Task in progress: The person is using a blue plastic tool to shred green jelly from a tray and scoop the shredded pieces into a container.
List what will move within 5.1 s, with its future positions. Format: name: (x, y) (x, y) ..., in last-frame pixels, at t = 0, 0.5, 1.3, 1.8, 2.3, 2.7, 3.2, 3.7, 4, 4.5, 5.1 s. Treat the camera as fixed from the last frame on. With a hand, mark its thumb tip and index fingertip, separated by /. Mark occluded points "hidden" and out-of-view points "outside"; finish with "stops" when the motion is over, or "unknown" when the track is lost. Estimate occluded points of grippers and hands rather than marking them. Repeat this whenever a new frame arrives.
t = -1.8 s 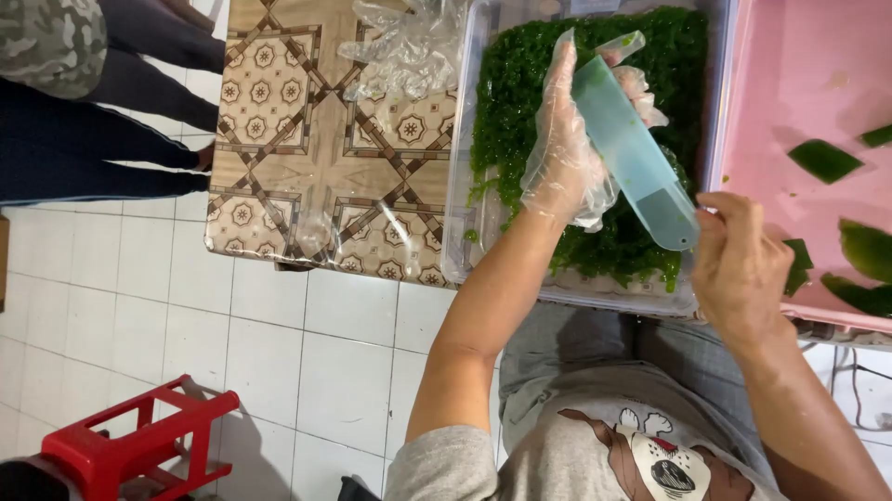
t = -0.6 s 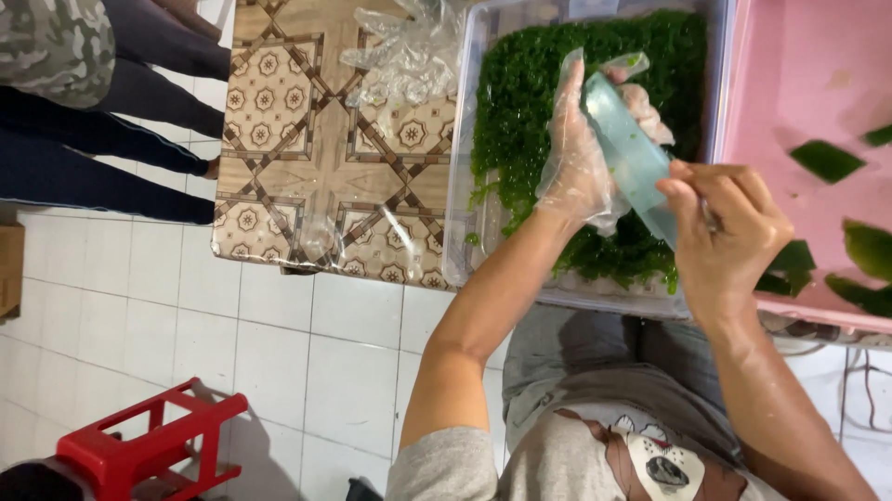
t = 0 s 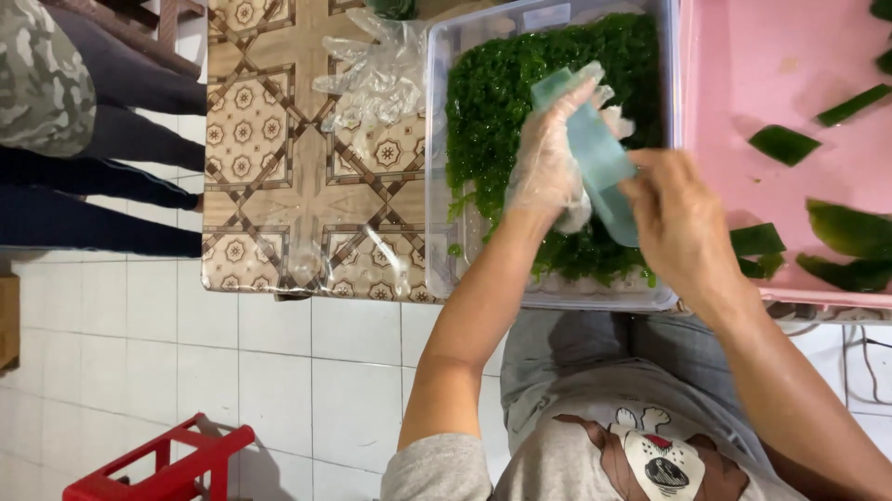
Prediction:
blue plastic shredder tube: (592, 153) (533, 134) (551, 164) (547, 167) (545, 164) (553, 176) (554, 173) (554, 168) (536, 151) (550, 147) (567, 152)
blue plastic plunger rod: (635, 184) (646, 193) (624, 161) (663, 154) (621, 163) (630, 177) (631, 169) (635, 169) (644, 223) (652, 293) (652, 293)
diamond-shaped green jelly slab: (783, 143) (783, 143) (783, 143) (783, 143) (783, 143) (783, 143) (783, 143) (783, 143) (783, 143) (779, 141) (757, 172)
left hand: (588, 82)/(587, 80) (540, 116)/(571, 75) (560, 202)/(569, 141) (564, 202)/(585, 158) (569, 202)/(582, 180) (563, 208)/(582, 183) (574, 209)/(588, 191) (574, 203)/(590, 177) (584, 167)/(584, 137) (503, 47)/(551, 50) (495, 72)/(546, 73)
right hand: (639, 185)/(633, 163) (730, 237)/(702, 225) (681, 177)/(667, 162) (726, 163)/(707, 152) (678, 173)/(663, 167) (696, 177)/(679, 178) (691, 169)/(673, 162) (706, 170)/(682, 170) (766, 284)/(696, 293) (813, 176)/(767, 121) (743, 185)/(731, 158)

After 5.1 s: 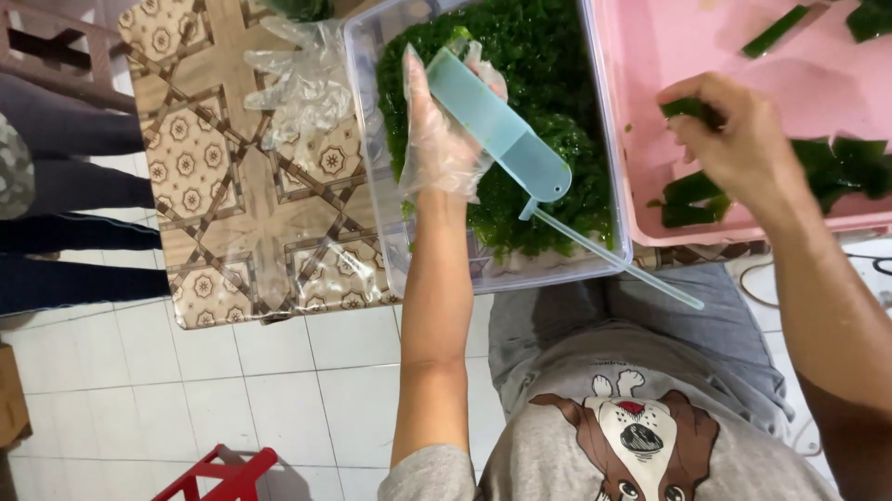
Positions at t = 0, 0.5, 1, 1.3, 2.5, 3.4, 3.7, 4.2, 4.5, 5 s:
blue plastic shredder tube: (499, 125) (511, 121) (504, 120) (503, 114) (481, 102) (487, 117) (509, 130) (511, 127) (507, 122) (502, 121)
blue plastic plunger rod: (613, 257) (613, 257) (613, 257) (613, 257) (613, 257) (539, 170) (533, 172) (512, 161) stops
diamond-shaped green jelly slab: (691, 111) (575, 148) (533, 150) (527, 141) (477, 101) hidden hidden hidden hidden hidden
left hand: (407, 56)/(462, 48) (409, 67)/(463, 61) (410, 61)/(465, 54) (403, 62)/(444, 50) (378, 81)/(423, 64) (385, 55)/(431, 42) (428, 50)/(462, 52) (435, 44)/(464, 50) (429, 42)/(461, 45) (422, 57)/(449, 60)
right hand: (681, 127)/(665, 102) (585, 156)/(554, 136) (557, 154)/(548, 143) (570, 167)/(557, 144) (617, 262)/(608, 222) (600, 194)/(591, 176) (550, 172)/(550, 150) (521, 180)/(528, 155) (519, 179)/(522, 149) (525, 159)/(532, 145)

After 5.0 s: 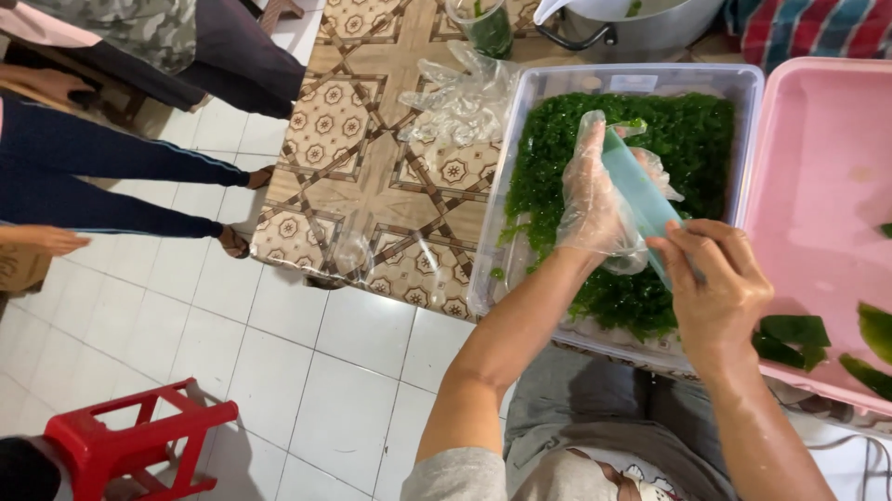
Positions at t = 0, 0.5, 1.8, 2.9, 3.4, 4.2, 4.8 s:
blue plastic shredder tube: (641, 199) (622, 189) (647, 212) (648, 213) (634, 196) (643, 208) (648, 211)
blue plastic plunger rod: (655, 231) (647, 232) (671, 255) (687, 257) (677, 242) (690, 249) (695, 248)
left hand: (598, 122)/(618, 133) (546, 110)/(581, 120) (603, 124)/(616, 145) (607, 106)/(625, 118) (547, 109)/(594, 125) (589, 123)/(611, 130) (603, 127)/(623, 139)
right hand: (657, 237)/(671, 228) (674, 251)/(694, 255) (689, 232)/(684, 236) (686, 245)/(691, 226) (704, 265)/(704, 262) (670, 259)/(702, 245) (689, 253)/(696, 263)

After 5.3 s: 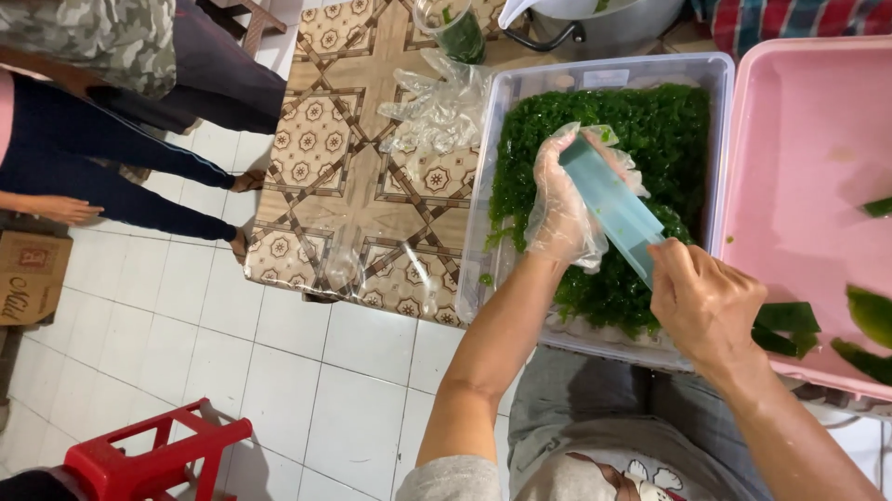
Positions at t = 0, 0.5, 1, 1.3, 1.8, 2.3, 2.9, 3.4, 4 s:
blue plastic shredder tube: (619, 209) (618, 209) (617, 204) (629, 213) (629, 210) (601, 193) (577, 179) (607, 212) (599, 221)
blue plastic plunger rod: hidden hidden hidden hidden hidden hidden (709, 244) (693, 219) (669, 221)
left hand: (575, 136)/(591, 134) (574, 135)/(593, 135) (556, 115)/(602, 126) (577, 132)/(596, 135) (581, 136)/(602, 138) (591, 126)/(593, 139) (619, 193)/(626, 148) (622, 240)/(637, 197) (605, 255)/(620, 199)
right hand: (680, 243)/(667, 272) (675, 248)/(657, 270) (643, 237)/(644, 204) (644, 248)/(644, 224) (635, 239)/(653, 242) (648, 255)/(638, 209) (769, 297)/(752, 275) (737, 252)/(732, 225) (730, 226)/(709, 229)

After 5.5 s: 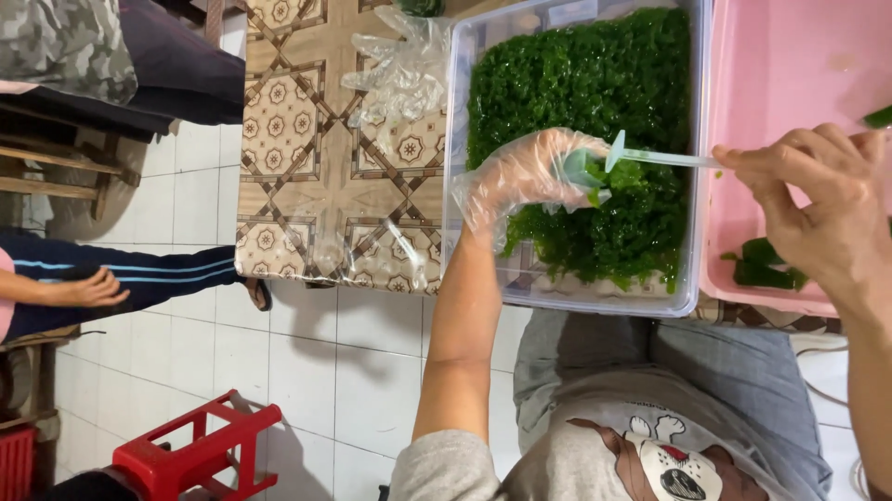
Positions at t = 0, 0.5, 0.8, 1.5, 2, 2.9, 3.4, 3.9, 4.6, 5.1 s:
blue plastic shredder tube: (583, 168) (581, 165) (583, 180) (589, 176) (591, 175) (577, 142) (591, 148) (615, 140) (587, 139) (578, 139)
blue plastic plunger rod: (676, 159) (662, 170) (655, 179) (666, 178) (684, 173) (664, 271) (700, 286) (700, 286) (669, 278) (729, 210)
long green jelly strip: (879, 118) (879, 118) (879, 118) (879, 118) (879, 118) (879, 118) (796, 112) (745, 127) hidden hidden
left hand: (594, 200)/(612, 152) (601, 198)/(622, 161) (597, 212)/(617, 190) (601, 213)/(610, 194) (604, 207)/(613, 194) (543, 52)/(599, 58) (540, 67)/(599, 67) (538, 76)/(573, 80) (497, 81)/(515, 76) (496, 79)/(507, 70)
right hand: (745, 159)/(725, 160) (720, 172)/(700, 174) (756, 168)/(700, 171) (742, 169)/(717, 176) (753, 164)/(740, 174) (738, 256)/(675, 256) (800, 113)/(799, 94) (758, 127)/(750, 101) (712, 296)/(724, 270) (798, 261)/(793, 247)

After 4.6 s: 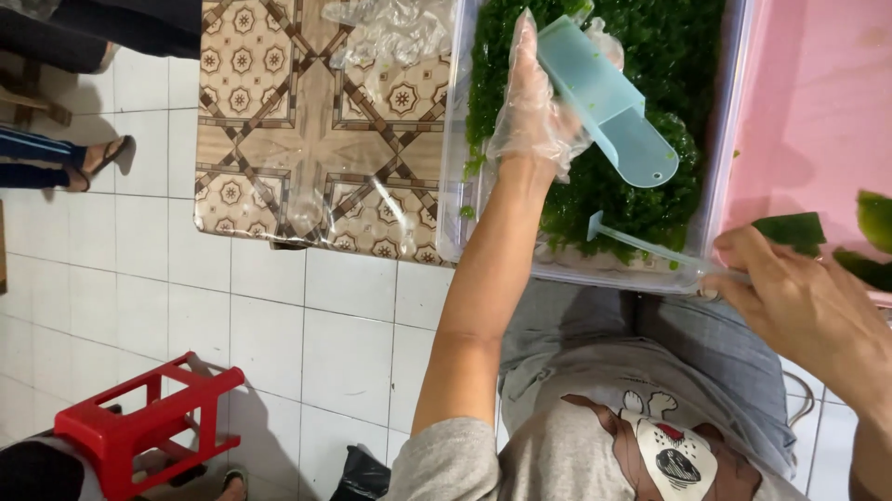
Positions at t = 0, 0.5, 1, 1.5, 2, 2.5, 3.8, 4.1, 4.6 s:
blue plastic shredder tube: (606, 103) (593, 103) (634, 135) (639, 138) (647, 139) (654, 146) (650, 127) (647, 127) (626, 115)
blue plastic plunger rod: (675, 257) (743, 190) (682, 186) (676, 192) (675, 187) (685, 189) (687, 176) (687, 164) hidden
left hand: (517, 26)/(531, 24) (512, 25)/(521, 18) (564, 33)/(581, 27) (590, 33)/(619, 45) (604, 39)/(632, 49) (604, 47)/(629, 54) (612, 19)/(637, 27) (628, 30)/(641, 55) (627, 35)/(622, 27)
right hand: (716, 277)/(730, 251) (806, 245)/(801, 231) (702, 205)/(711, 198) (671, 211)/(678, 181) (678, 189)/(696, 168) (681, 174)/(706, 183) (706, 186)/(717, 134) (701, 161)/(718, 115) (666, 183)/(663, 144)

